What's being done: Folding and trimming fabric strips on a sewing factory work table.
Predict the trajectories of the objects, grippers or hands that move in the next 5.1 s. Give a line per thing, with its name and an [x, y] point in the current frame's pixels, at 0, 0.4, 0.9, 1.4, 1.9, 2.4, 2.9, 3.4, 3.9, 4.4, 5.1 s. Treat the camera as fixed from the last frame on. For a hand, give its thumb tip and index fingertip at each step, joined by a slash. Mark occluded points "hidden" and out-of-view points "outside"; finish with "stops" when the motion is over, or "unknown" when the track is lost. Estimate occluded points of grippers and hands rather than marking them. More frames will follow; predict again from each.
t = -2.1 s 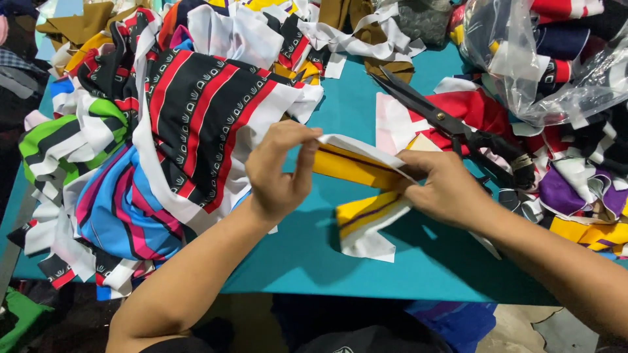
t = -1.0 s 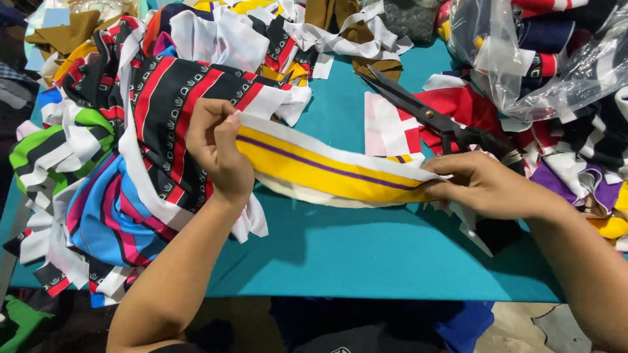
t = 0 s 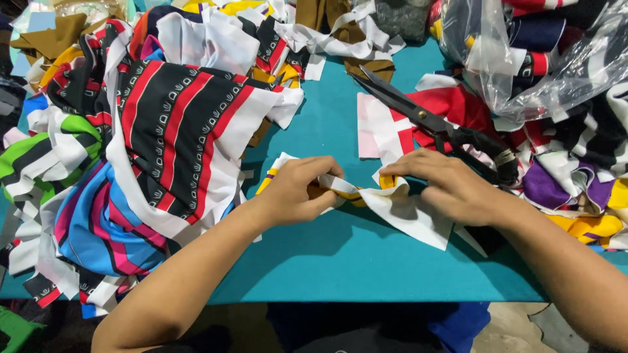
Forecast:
yellow fabric strip with purple stripe: [358, 194] [356, 190] [363, 180] [403, 186] [340, 178] [398, 176] [380, 182] [414, 190] [431, 172] [423, 177] [450, 179]
left hand: [334, 189]/[344, 180] [343, 173]/[342, 180] [345, 181]/[365, 165] [416, 169]/[419, 167] [420, 186]/[428, 188] [417, 162]/[420, 165] [414, 164]/[406, 159] [303, 208]/[317, 207] [279, 182]/[279, 177] [305, 184]/[310, 159] [324, 203]/[331, 196]
right hand: [426, 190]/[383, 177] [433, 166]/[409, 160] [431, 160]/[420, 138] [440, 152]/[431, 127] [440, 151]/[430, 128] [438, 149]/[426, 132] [462, 151]/[450, 135] [540, 162]/[540, 139] [580, 147]/[584, 153] [554, 162]/[579, 132] [581, 153]/[590, 142]

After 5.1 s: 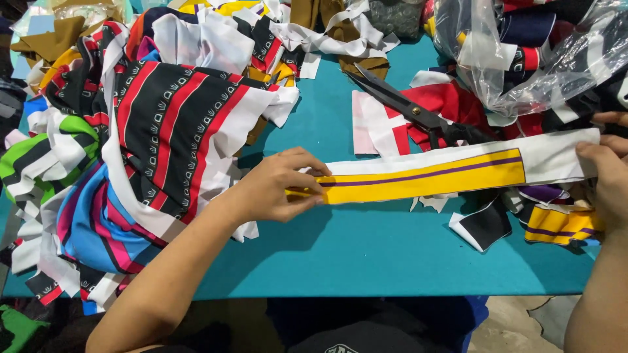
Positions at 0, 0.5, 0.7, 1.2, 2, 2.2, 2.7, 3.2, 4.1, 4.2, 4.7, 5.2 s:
yellow fabric strip with purple stripe: [446, 174] [459, 169] [424, 173] [349, 179] [366, 179] [366, 182] [378, 171] [338, 192] [354, 191] [352, 194] [352, 194] [363, 187]
left hand: [321, 199]/[327, 192] [314, 176]/[318, 172] [313, 175]/[317, 171] [299, 160]/[310, 151] [316, 179]/[328, 160] [317, 184]/[325, 168] [325, 204]/[333, 197] [313, 176]/[326, 160] [331, 204]/[331, 207] [328, 208]/[329, 211] [327, 206]/[332, 209] [332, 202]/[339, 205]

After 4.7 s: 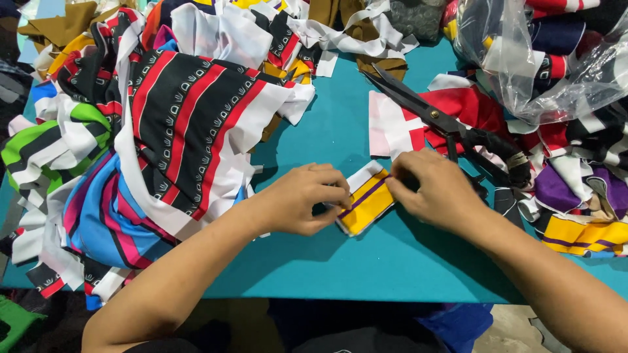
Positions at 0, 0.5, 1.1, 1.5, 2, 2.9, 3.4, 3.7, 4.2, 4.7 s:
yellow fabric strip with purple stripe: [365, 198] [377, 191] [374, 196] [376, 194] [398, 172] [391, 174] [384, 177] [387, 181] [387, 171] [386, 170]
left hand: [340, 209]/[345, 213] [345, 205]/[352, 208] [346, 201]/[343, 201] [352, 193]/[351, 183] [385, 177]/[392, 170] [383, 182]/[389, 168] [377, 178]/[383, 169] [378, 180]/[385, 172] [370, 168]/[385, 157] [378, 170]/[383, 162]
right hand: [390, 179]/[393, 177] [386, 180]/[389, 174] [385, 190]/[392, 182] [381, 195]/[384, 187] [396, 174]/[397, 160] [394, 178]/[390, 163] [393, 177]/[380, 168] [393, 179]/[385, 168] [401, 168]/[385, 154] [405, 170]/[387, 165]

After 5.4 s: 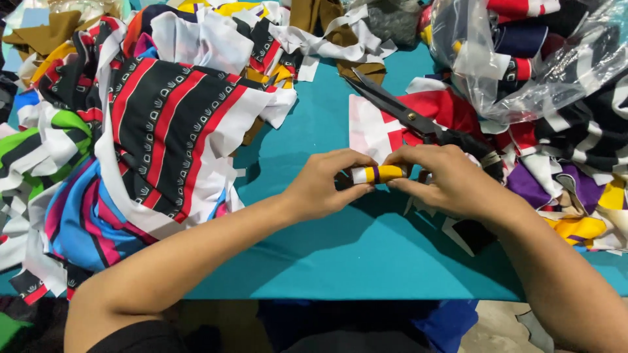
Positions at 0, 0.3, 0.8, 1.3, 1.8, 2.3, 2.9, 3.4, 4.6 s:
yellow fabric strip with purple stripe: [378, 175] [419, 157] [544, 19] hidden hidden hidden hidden hidden hidden
clear plastic bag of fabric rolls: [517, 57] [517, 57] [517, 57] [500, 50] [505, 52] [504, 36] [506, 49] [517, 60] [517, 60]
left hand: [372, 182]/[371, 161] [407, 174]/[415, 140] [411, 162]/[418, 157] [413, 162]/[419, 158] [466, 111]/[440, 130] [507, 38]/[503, 65] [469, 127]/[458, 127] [408, 202]/[414, 181] [405, 194]/[418, 171]
right hand: [393, 181]/[384, 165] [439, 168]/[426, 145] [554, 30]/[575, 9] outside/[543, 8] [493, 75]/[500, 11] [498, 38]/[515, 19] [501, 38]/[508, 3] [489, 192]/[484, 143] [428, 172]/[432, 166]

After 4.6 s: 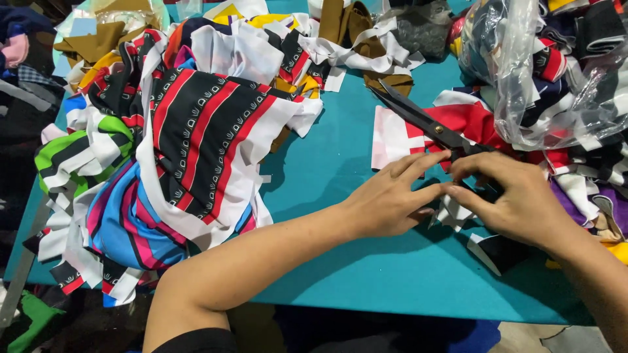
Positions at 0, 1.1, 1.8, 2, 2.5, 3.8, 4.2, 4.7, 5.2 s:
black tailor's scissors: [448, 137] [448, 137] [464, 144] [461, 141] [481, 158] [496, 149] [493, 145] [487, 142] [478, 146]
red fabric strip with white stripe: [448, 123] [448, 123] [449, 126] [446, 137] [420, 187] [413, 213] [410, 215] [372, 237] [368, 229]
left hand: [428, 209]/[443, 188] [448, 206]/[456, 200] [417, 180]/[421, 164] [413, 189]/[415, 183] [352, 208]/[341, 204] [412, 191]/[397, 177] [389, 203]/[385, 208] [400, 175]/[393, 142] [396, 151]/[391, 129]
right hand: [453, 189]/[457, 183] [476, 174]/[469, 154] [450, 185]/[476, 132] [447, 173]/[478, 148] [477, 181]/[508, 156] [482, 165]/[502, 148] [483, 161]/[505, 145] [481, 157]/[511, 158] [466, 178]/[460, 159]

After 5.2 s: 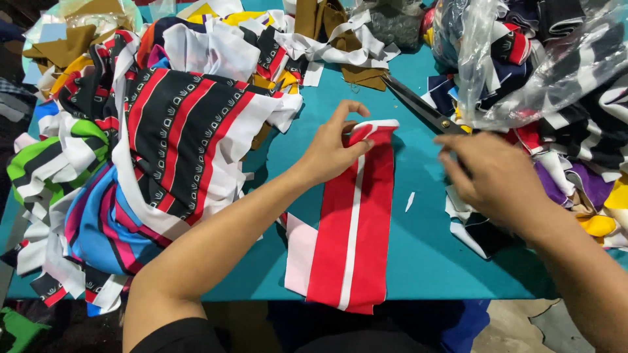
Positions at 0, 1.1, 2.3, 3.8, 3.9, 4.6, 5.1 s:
red fabric strip with white stripe: [351, 221] [348, 229] [350, 233] [402, 194] [406, 194] [394, 186] [390, 195]
left hand: [373, 141]/[367, 119] [372, 151]/[381, 122] [370, 154]/[382, 130] [385, 95]/[378, 70] [405, 109]/[399, 107] [361, 72]/[353, 61] [361, 69]/[353, 75]
right hand: [442, 163]/[436, 145] [428, 162]/[407, 137] [427, 163]/[441, 195] [424, 156]/[401, 129] [420, 168]/[406, 121] [410, 169]/[404, 113] [409, 172]/[400, 127]

